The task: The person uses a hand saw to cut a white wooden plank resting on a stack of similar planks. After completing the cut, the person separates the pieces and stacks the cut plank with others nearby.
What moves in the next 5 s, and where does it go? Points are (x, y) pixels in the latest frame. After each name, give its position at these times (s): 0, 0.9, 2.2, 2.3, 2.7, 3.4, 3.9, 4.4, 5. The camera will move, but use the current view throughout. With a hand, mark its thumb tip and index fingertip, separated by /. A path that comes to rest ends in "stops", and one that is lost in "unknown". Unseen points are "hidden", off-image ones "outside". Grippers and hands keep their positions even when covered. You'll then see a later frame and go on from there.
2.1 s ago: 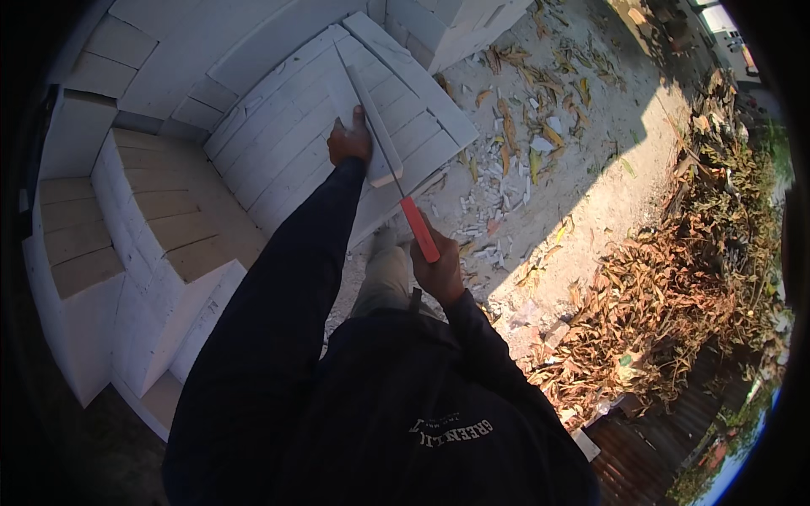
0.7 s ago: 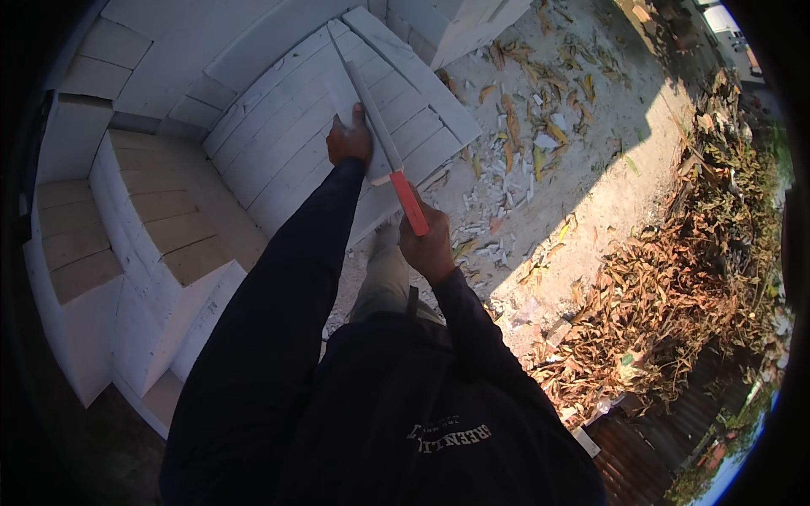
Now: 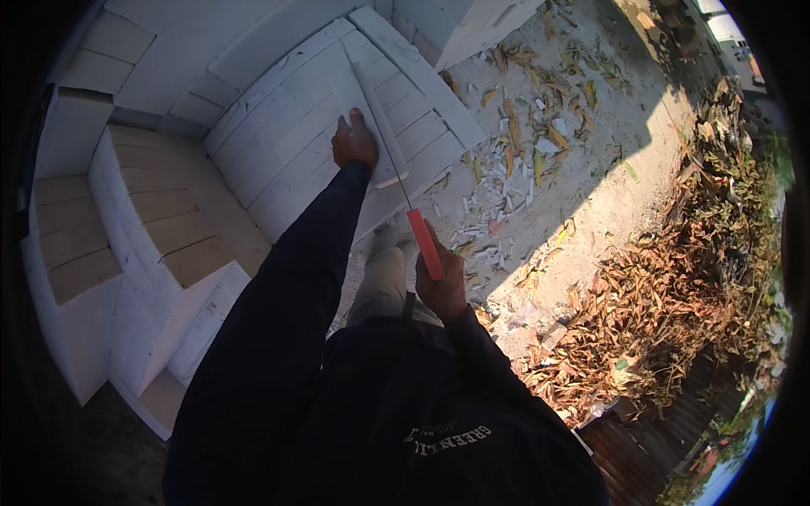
hand saw with red handle: (400, 183) (390, 146) (393, 156) (389, 150) (392, 144) (402, 170) (393, 129) (404, 157) (426, 198)
left hand: (356, 110)/(344, 119) (358, 112)/(353, 126) (360, 110)/(358, 126) (360, 109)/(357, 125) (361, 109)/(357, 123) (362, 109)/(358, 123) (368, 105)/(363, 120) (364, 113)/(366, 136) (363, 109)/(366, 131)
right hand: (422, 259)/(426, 215) (417, 227)/(416, 189) (418, 241)/(422, 203) (414, 233)/(416, 196) (419, 221)/(419, 186) (434, 248)/(434, 215) (428, 198)/(422, 171) (430, 229)/(429, 197) (460, 272)/(460, 241)

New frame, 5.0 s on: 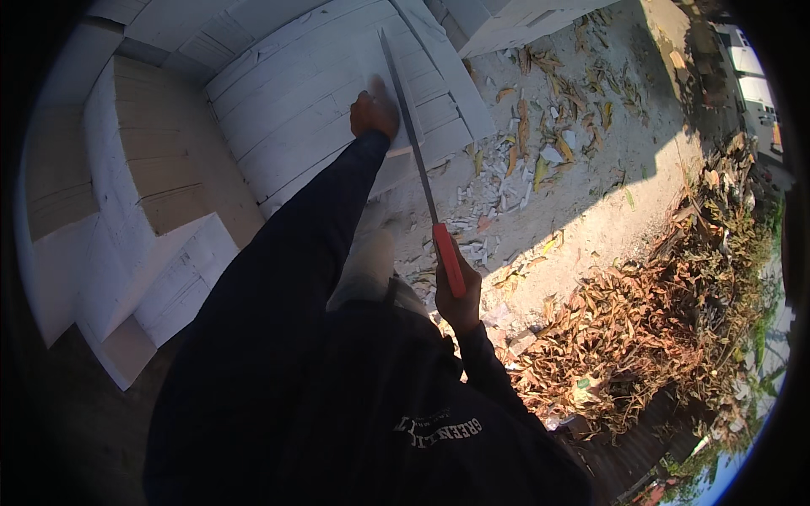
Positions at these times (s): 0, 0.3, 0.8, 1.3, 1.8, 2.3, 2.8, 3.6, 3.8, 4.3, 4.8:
hand saw with red handle: (423, 180) (422, 126) (430, 144) (435, 160) (438, 179) (440, 202) (441, 199) (443, 179) (443, 166) (432, 111) (438, 126)
white plank block: (389, 95) (398, 87) (402, 87) (402, 86) (401, 85) (396, 86) (397, 86) (396, 83) (401, 83) (407, 79) (409, 86)
left hand: (375, 77)/(373, 101) (390, 74)/(387, 96) (395, 73)/(391, 94) (396, 74)/(392, 94) (396, 75)/(391, 96) (388, 70)/(385, 92) (385, 71)/(382, 92) (391, 69)/(388, 87) (399, 69)/(394, 88) stops
right hand: (444, 263)/(451, 230) (444, 203)/(445, 174) (449, 228)/(451, 200) (449, 243)/(451, 220) (453, 268)/(458, 239) (453, 280)/(462, 250) (457, 282)/(465, 253) (461, 257)/(464, 240) (465, 244)/(466, 217) (460, 198)/(457, 170) (457, 201)/(458, 170)

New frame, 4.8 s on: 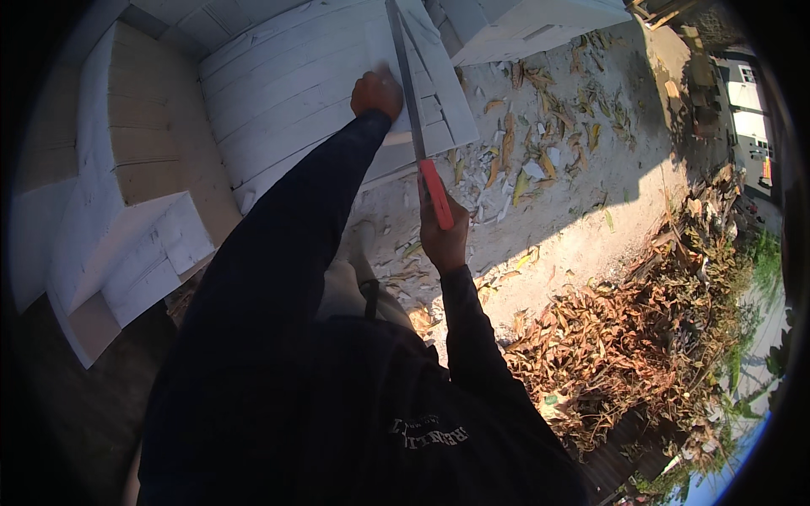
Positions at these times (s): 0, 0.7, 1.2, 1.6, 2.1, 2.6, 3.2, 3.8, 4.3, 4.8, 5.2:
hand saw with red handle: (415, 124) (428, 161) (409, 154) (407, 160) (406, 159) (401, 141) (403, 148) (403, 148) (401, 115) (399, 116) (401, 104)
left hand: (383, 63)/(378, 83) (371, 64)/(373, 76) (373, 61)/(358, 66) (376, 61)/(359, 66) (379, 62)/(360, 67) (377, 63)/(357, 67) (379, 63)/(360, 69) (379, 65)/(362, 68) (369, 62)/(373, 72) stops
right hand: (429, 201)/(432, 170) (437, 245)/(439, 232) (420, 241)/(430, 209) (417, 244)/(428, 211) (416, 240)/(425, 210) (414, 223)/(420, 191) (414, 235)/(422, 199) (413, 238)/(421, 199) (414, 199)/(418, 162) (412, 200)/(418, 162) (413, 181)/(418, 153)

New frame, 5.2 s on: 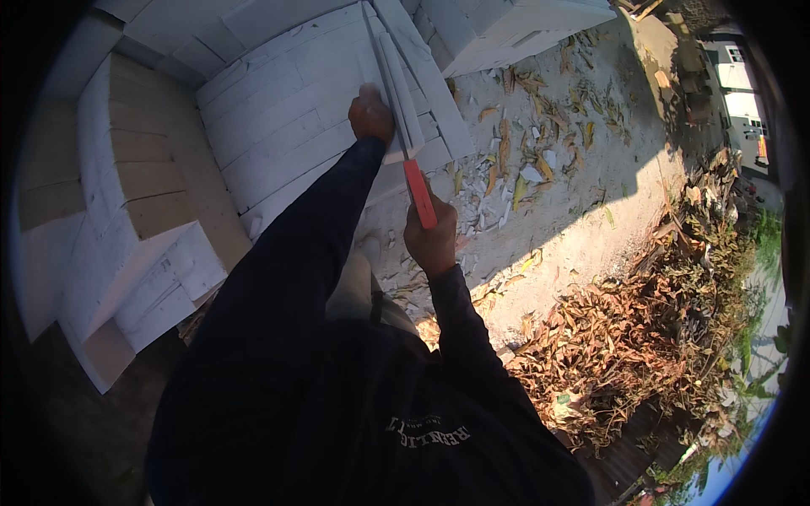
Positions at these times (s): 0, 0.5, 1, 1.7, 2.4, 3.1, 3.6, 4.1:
hand saw with red handle: (400, 126) (398, 126) (403, 151) (406, 148) (411, 167) (398, 107) (403, 121) (405, 136)
left hand: (373, 88)/(373, 91) (370, 86)/(366, 88) (371, 86)/(369, 90) (372, 84)/(362, 77) (373, 81)/(365, 73) (380, 77)/(372, 68) (377, 75)/(366, 67) (372, 75)/(361, 67)
right hand: (416, 200)/(419, 172) (415, 197)/(418, 175) (420, 233)/(426, 200) (428, 229)/(428, 199) (430, 242)/(429, 221) (423, 171)/(419, 142) (425, 189)/(422, 157) (424, 210)/(425, 177)

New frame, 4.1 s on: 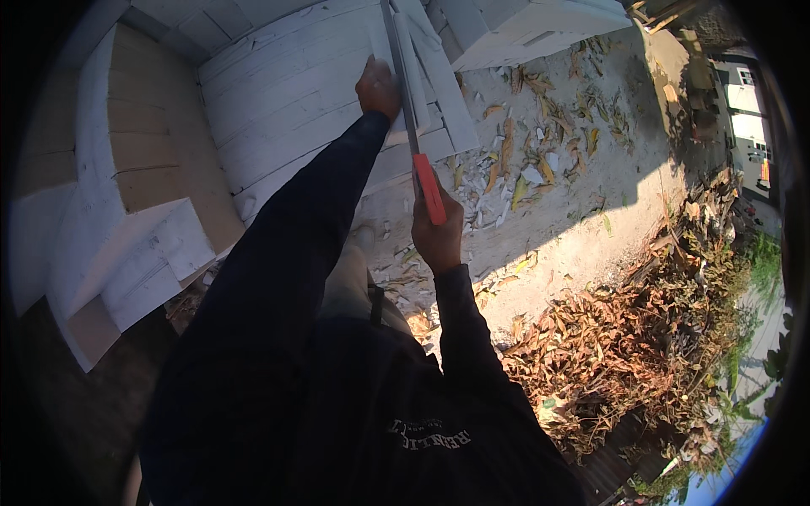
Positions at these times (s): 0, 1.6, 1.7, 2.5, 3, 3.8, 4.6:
hand saw with red handle: (410, 124) (413, 143) (411, 128) (409, 185) (404, 172) (405, 181) (410, 122)
right hand: (424, 202)/(428, 168) (421, 216)/(421, 203) (420, 207)/(420, 194) (416, 264)/(427, 231) (404, 258)/(419, 218) (405, 261)/(422, 223) (418, 203)/(420, 180)

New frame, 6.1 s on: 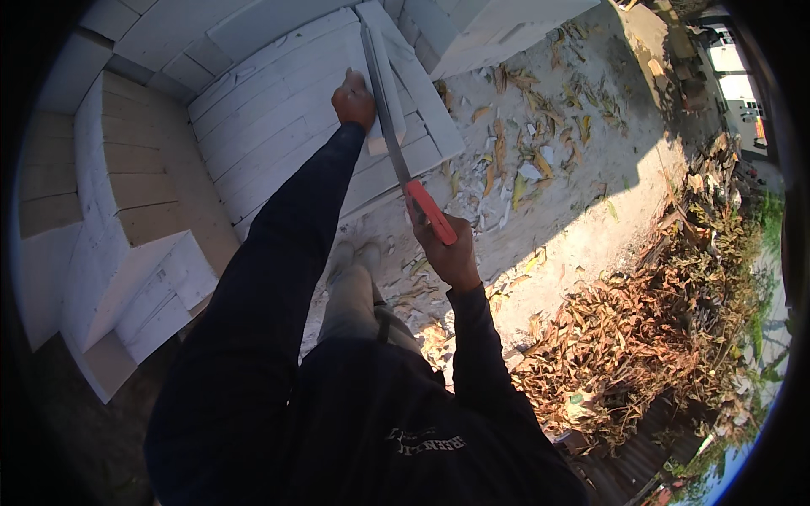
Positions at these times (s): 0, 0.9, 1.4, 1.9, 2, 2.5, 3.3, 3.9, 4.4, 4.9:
hand saw with red handle: (394, 152) (443, 204) (423, 199) (409, 149) (409, 149) (407, 149) (404, 157) (417, 199) (409, 204) (405, 211)
right hand: (422, 229)/(423, 222) (456, 308)/(458, 293) (440, 285)/(445, 263) (435, 233)/(438, 201) (435, 234)/(438, 202) (431, 232)/(432, 195) (425, 233)/(424, 200) (432, 287)/(434, 271) (418, 292)/(428, 265) (414, 301)/(428, 265)

